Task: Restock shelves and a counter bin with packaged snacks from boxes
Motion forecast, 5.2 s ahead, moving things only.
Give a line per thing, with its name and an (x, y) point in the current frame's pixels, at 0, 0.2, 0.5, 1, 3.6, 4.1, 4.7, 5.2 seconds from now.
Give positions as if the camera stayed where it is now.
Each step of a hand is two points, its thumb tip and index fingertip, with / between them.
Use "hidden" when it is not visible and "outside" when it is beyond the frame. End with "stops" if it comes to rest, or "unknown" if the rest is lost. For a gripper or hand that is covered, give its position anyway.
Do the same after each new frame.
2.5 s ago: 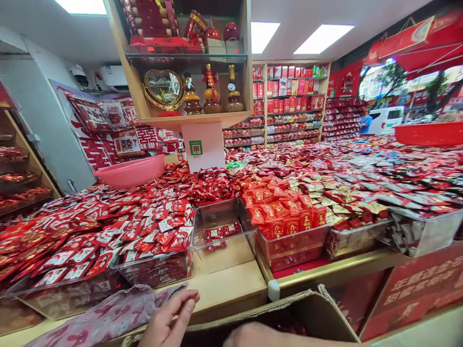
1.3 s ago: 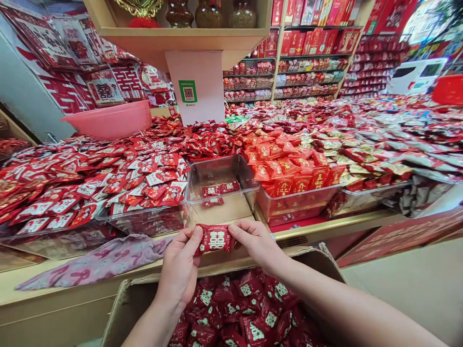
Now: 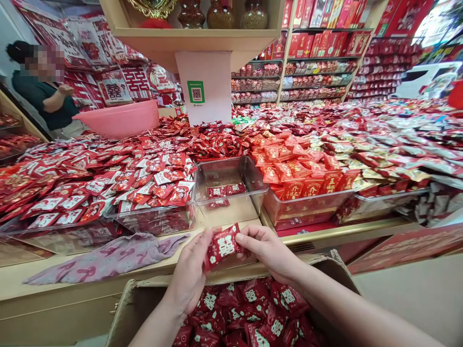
dark red candy packet: (224, 246) (221, 249) (222, 248) (225, 244) hidden (235, 200) stops
dark red candy packet: hidden hidden hidden hidden hidden hidden (230, 260) (222, 242)
left hand: (215, 232)/(223, 227) (227, 241)/(230, 232) (227, 240)/(232, 233) (217, 233)/(227, 233) (222, 250)/(227, 257) (226, 254)/(231, 260) (198, 231)/(224, 238) (214, 233)/(218, 233)
right hand: (236, 236)/(239, 246) (233, 240)/(237, 252) (235, 238)/(240, 250) (237, 239)/(237, 233) (207, 201)/(207, 208) unknown

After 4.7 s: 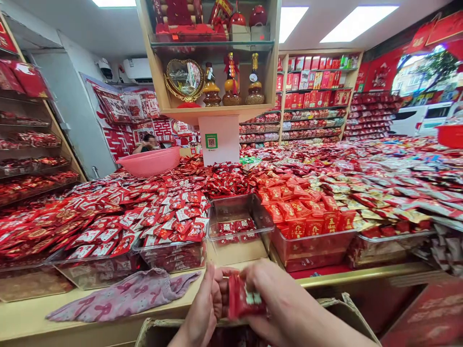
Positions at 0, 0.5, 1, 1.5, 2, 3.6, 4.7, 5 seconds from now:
dark red candy packet: (245, 297) (237, 277) (235, 284) (230, 270) (234, 274) (229, 251) stops
left hand: (217, 263)/(239, 272) (230, 266)/(233, 266) (224, 266)/(231, 269) (220, 265)/(224, 252) (233, 274)/(222, 252) (244, 296)/(249, 295) (243, 292)/(243, 292) (224, 286)/(238, 284)
right hand: (247, 318)/(244, 301) (244, 254)/(249, 272) (243, 264)/(248, 277) (247, 279)/(242, 275) (246, 268)/(249, 273) (225, 246)/(227, 242) outside (244, 332)/(249, 338)

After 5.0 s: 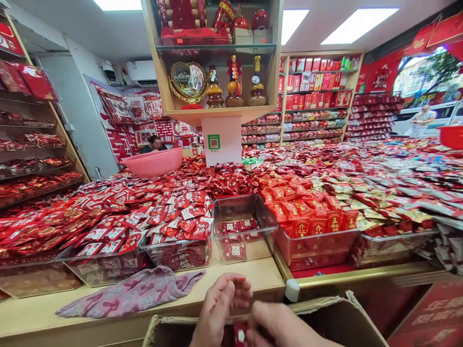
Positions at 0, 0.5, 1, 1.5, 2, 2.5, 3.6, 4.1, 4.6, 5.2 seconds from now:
dark red candy packet: (241, 334) (244, 279) (235, 268) (240, 270) (240, 266) (244, 257) (238, 283) (266, 312) (254, 287) (241, 273)
left hand: (232, 282)/(245, 281) (239, 264)/(240, 271) (229, 249)/(231, 261) (235, 253)/(237, 266) (231, 251)/(233, 264) (237, 248)/(236, 259) (234, 261)/(236, 277) outside (242, 323)/(238, 278) (235, 258)/(233, 248)
right hand: (251, 328)/(256, 335) (240, 248)/(243, 263) (237, 242)/(239, 259) (241, 242)/(242, 259) (244, 239)/(245, 257) (252, 235)/(251, 251) (237, 274)/(237, 269) (262, 299)/(265, 295) (255, 277)/(256, 262) (244, 284)/(254, 263)

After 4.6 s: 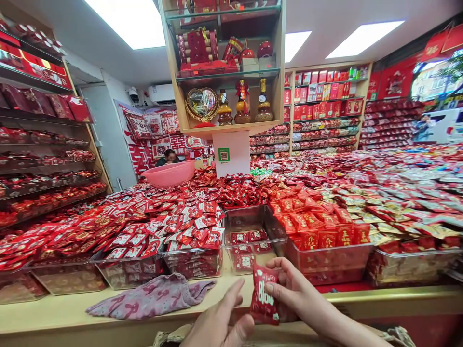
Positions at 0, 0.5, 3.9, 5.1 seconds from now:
dark red candy packet: (265, 294) (254, 281) (266, 257) (266, 257)
left hand: (255, 327)/(250, 285) (247, 265)/(245, 257) (252, 287)/(259, 285) (263, 256)/(262, 265)
right hand: (267, 283)/(267, 271) (257, 291)/(265, 272) unknown

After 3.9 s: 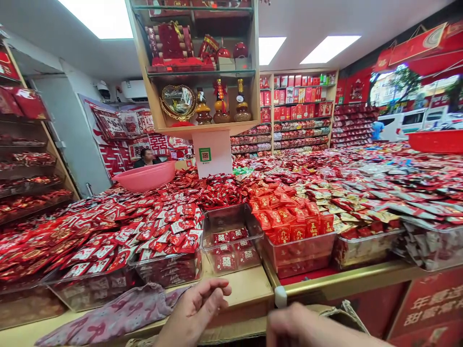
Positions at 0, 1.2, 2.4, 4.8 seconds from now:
left hand: (223, 290)/(232, 287) (236, 257)/(237, 265) (242, 268)/(232, 252) (201, 294)/(204, 298)

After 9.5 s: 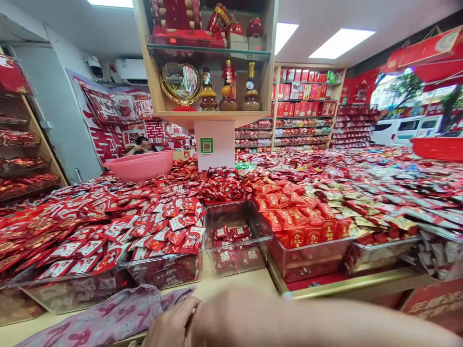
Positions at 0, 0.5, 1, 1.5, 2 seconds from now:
dark red candy packet: hidden hidden hidden (258, 292) (255, 321)

